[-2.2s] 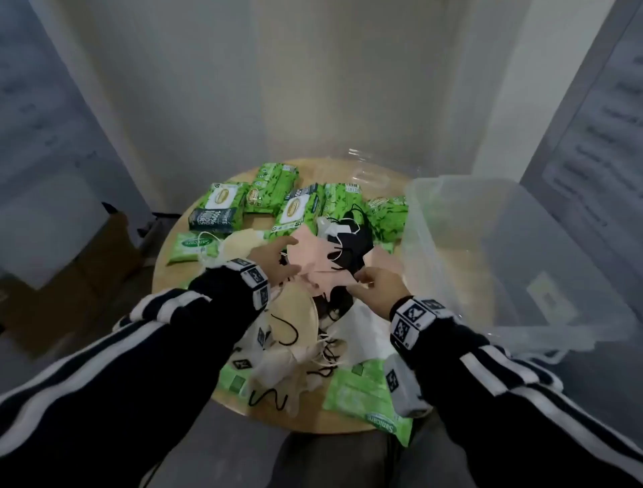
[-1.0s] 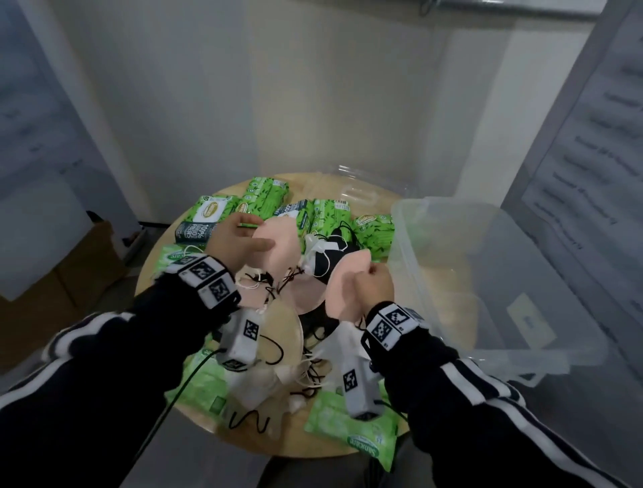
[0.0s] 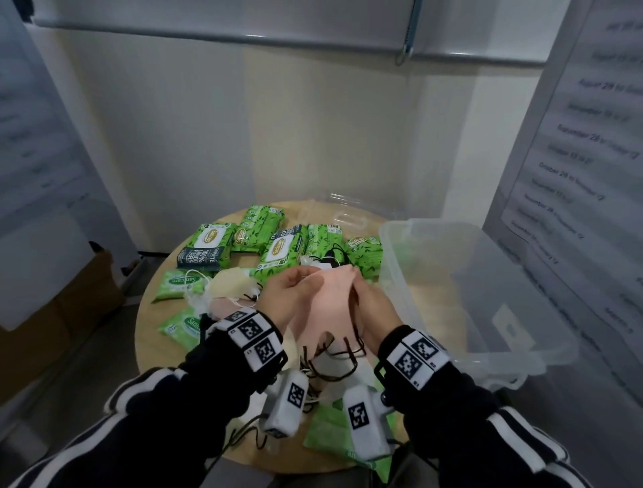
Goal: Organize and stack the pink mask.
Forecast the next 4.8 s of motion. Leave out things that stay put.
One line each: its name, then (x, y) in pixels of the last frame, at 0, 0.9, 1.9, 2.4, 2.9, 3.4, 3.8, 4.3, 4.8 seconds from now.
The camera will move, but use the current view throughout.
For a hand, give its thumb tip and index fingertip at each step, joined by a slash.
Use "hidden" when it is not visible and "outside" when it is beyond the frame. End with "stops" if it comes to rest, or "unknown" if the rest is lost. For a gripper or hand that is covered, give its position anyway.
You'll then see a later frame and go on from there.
stack of pink masks: (330, 312) (360, 299) (320, 301) (349, 298) (355, 300) (348, 279) (343, 285) (350, 288) (362, 301)
pink mask: (248, 303) (251, 314) (281, 293) (271, 279) (260, 321) (257, 319) (263, 287) (312, 284) (307, 283)
left hand: (319, 279)/(320, 275) (257, 330)/(229, 305) (281, 279)/(282, 276) (271, 264)/(268, 260) (255, 317)/(241, 295) (253, 315)/(246, 304) (262, 279)/(253, 270) (322, 279)/(311, 277) (312, 277)/(308, 257)
right hand: (350, 266)/(326, 285) (350, 316)/(350, 319) (310, 303)/(315, 304) (342, 291)/(351, 287) (350, 304)/(355, 307) (349, 265)/(353, 276) (343, 269)/(353, 277) (324, 269)/(314, 269) (358, 272)/(358, 279)

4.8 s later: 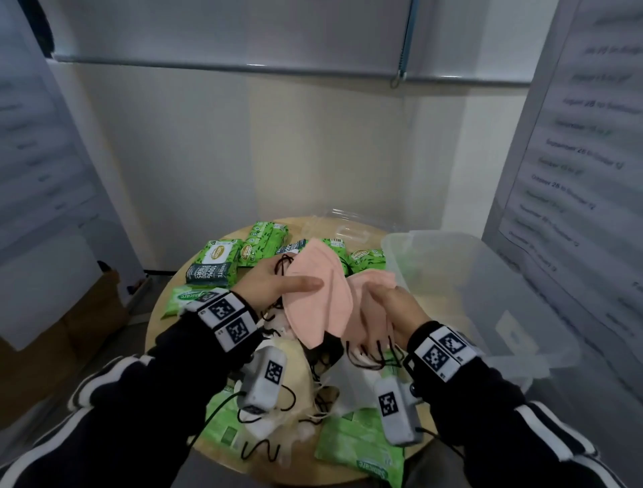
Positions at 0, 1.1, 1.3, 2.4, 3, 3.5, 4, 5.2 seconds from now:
stack of pink masks: (368, 310) (361, 295) (366, 296) (356, 333) (366, 347) (368, 337) (372, 318) (398, 295)
pink mask: (316, 292) (341, 297) (345, 297) (319, 284) (341, 348) (344, 343) (349, 322) (313, 268)
left hand: (321, 286)/(316, 268) (342, 291)/(319, 280) (342, 290)/(320, 292) (352, 260)/(351, 258) (375, 336)/(378, 317) (380, 323)/(369, 298) (382, 301)/(356, 274) (312, 241)/(292, 226)
right hand: (363, 282)/(363, 289) (344, 284)/(352, 279) (347, 281)/(356, 278) (353, 307)/(353, 303) (375, 289)/(352, 304) (368, 290)/(351, 296) (357, 287)/(341, 290) (390, 290)/(381, 286)

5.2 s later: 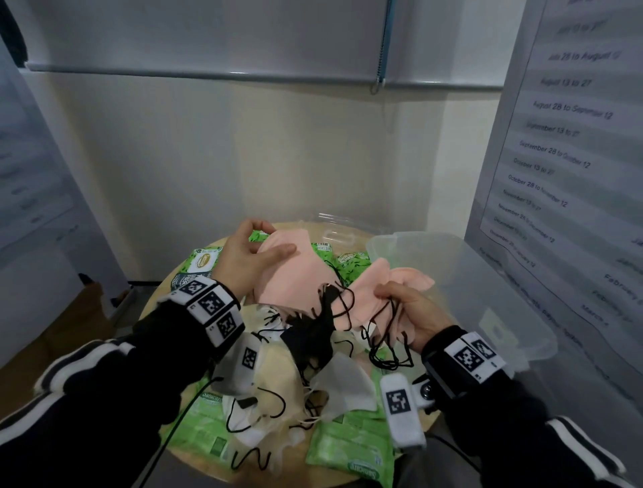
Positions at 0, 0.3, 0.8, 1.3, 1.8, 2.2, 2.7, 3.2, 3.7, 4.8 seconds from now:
stack of pink masks: (382, 297) (387, 291) (370, 288) (370, 295) (378, 316) (360, 306) (354, 322) (355, 331) (385, 294) (361, 302)
pink mask: (296, 274) (299, 267) (340, 262) (345, 269) (324, 284) (343, 304) (344, 327) (343, 341) (320, 284) hidden
left hand: (295, 247)/(274, 232) (277, 253)/(289, 253) (347, 319)/(351, 269) (349, 314)/(351, 278) (318, 263)/(313, 264) (337, 279)/(318, 293) (353, 290)/(336, 305) (381, 322)/(370, 308) (331, 284)/(328, 242) (335, 280)/(329, 268)
right hand: (373, 292)/(365, 289) (380, 280)/(369, 280) (366, 276)/(351, 275) (368, 282)/(355, 288) (391, 279)/(377, 281) (371, 267)/(352, 271) (372, 267)/(339, 284) (355, 283)/(344, 291) (391, 279)/(382, 275) (355, 292)/(347, 280)

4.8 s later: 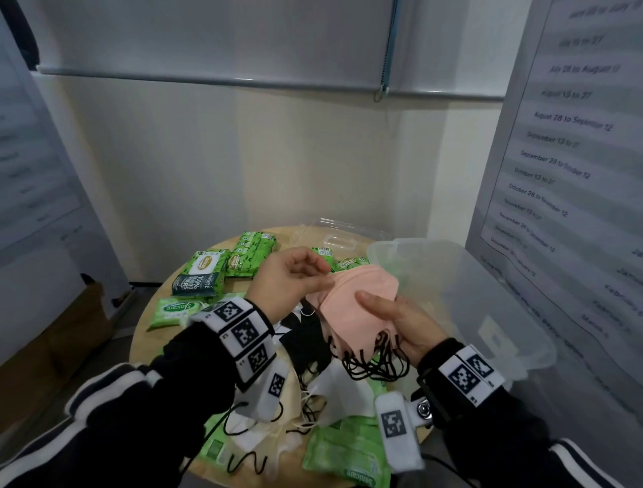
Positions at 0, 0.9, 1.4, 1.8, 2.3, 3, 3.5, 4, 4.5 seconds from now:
stack of pink masks: (360, 307) (366, 309) (370, 307) (358, 322) (354, 327) (349, 325) (363, 307) (366, 300) (336, 284)
left hand: (335, 284)/(329, 272) (335, 277)/(343, 273) (316, 233)/(316, 230) (361, 280)/(359, 277) (361, 281)/(352, 282) (356, 278)/(357, 279) (318, 349)/(349, 267) (343, 315)/(346, 288) (334, 283)/(326, 290)
right hand: (354, 296)/(347, 285) (373, 283)/(355, 280) (383, 285)/(370, 284) (359, 290)/(344, 287) (354, 299)/(338, 305) (378, 271)/(342, 293) (366, 298)/(352, 287) (350, 291)/(345, 277) (330, 280)/(329, 286)

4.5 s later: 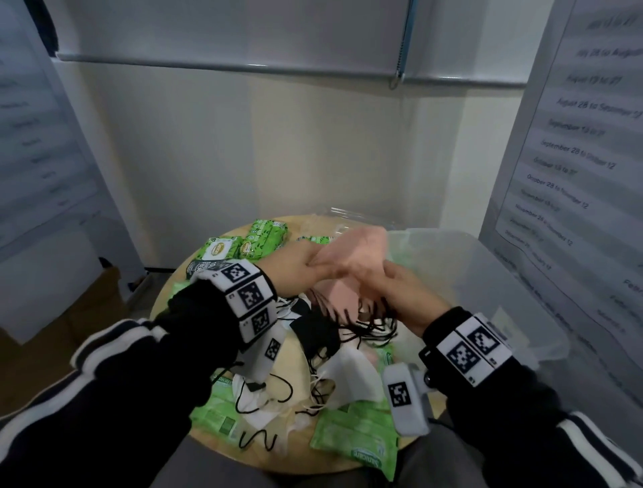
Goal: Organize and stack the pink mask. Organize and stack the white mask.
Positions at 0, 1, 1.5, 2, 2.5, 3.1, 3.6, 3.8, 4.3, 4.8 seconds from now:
stack of pink masks: (349, 270) (310, 272) (296, 297) (362, 301) (445, 288) (428, 289) (407, 287) (402, 288) (400, 293) (373, 300)
pink mask: hidden hidden hidden hidden hidden hidden (317, 300) (323, 277) (345, 280) (359, 300)
white mask: (351, 375) (351, 375) (351, 375) (351, 375) (364, 380) (323, 373) stops
left hand: (347, 268)/(338, 275) (318, 270)/(313, 260) (307, 307)/(301, 292) (340, 328)/(355, 270) (371, 358)/(380, 349) (315, 344)/(313, 345) (314, 282)/(314, 282) (320, 251)/(320, 254) (350, 244)/(356, 242) (368, 279)/(374, 253)
right hand: (342, 265)/(341, 271) (360, 293)/(357, 289) (313, 301)/(313, 281) (348, 300)/(352, 279) (441, 281)/(444, 272) (422, 281)/(423, 270) (404, 284)/(404, 273) (402, 283)/(401, 274) (381, 284)/(381, 273) (374, 286)/(366, 268)

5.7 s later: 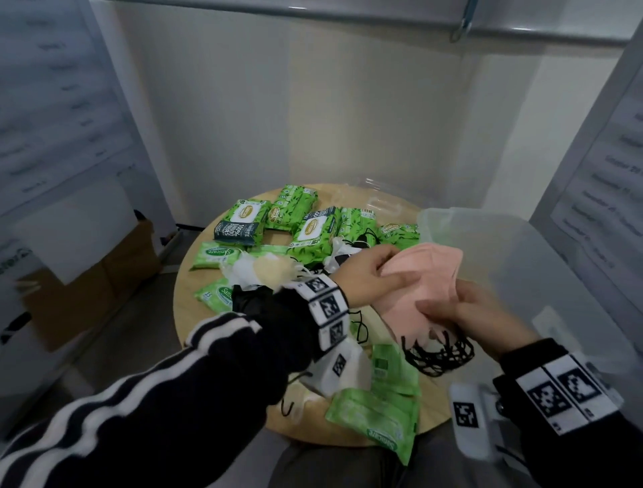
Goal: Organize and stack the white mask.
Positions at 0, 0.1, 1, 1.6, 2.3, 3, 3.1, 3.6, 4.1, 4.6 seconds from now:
stack of pink masks: (419, 289) (412, 293) (427, 295) (422, 297) (424, 299) (437, 294) (438, 294) (423, 302) (437, 323) (447, 322)
cream and white mask: (310, 329) (310, 329) (310, 329) (332, 305) (327, 275) (349, 236) (350, 231) (407, 232) (435, 275) (429, 288)
left hand: (417, 272)/(409, 264) (407, 286)/(403, 272) (311, 312)/(313, 296) (329, 317)/(329, 284) (326, 253)/(319, 254) (332, 212)/(334, 216) (330, 207)/(332, 211) (374, 208)/(378, 207) (418, 258)/(416, 223) (425, 291)/(420, 254)
right hand: (416, 305)/(410, 290) (406, 299)/(404, 283) (426, 290)/(425, 276) (422, 295)/(423, 280) (425, 298)/(423, 285) (442, 294)/(437, 277) (442, 293)/(439, 277) (428, 279)/(415, 273) (496, 247)/(427, 245) (436, 270)/(421, 260)

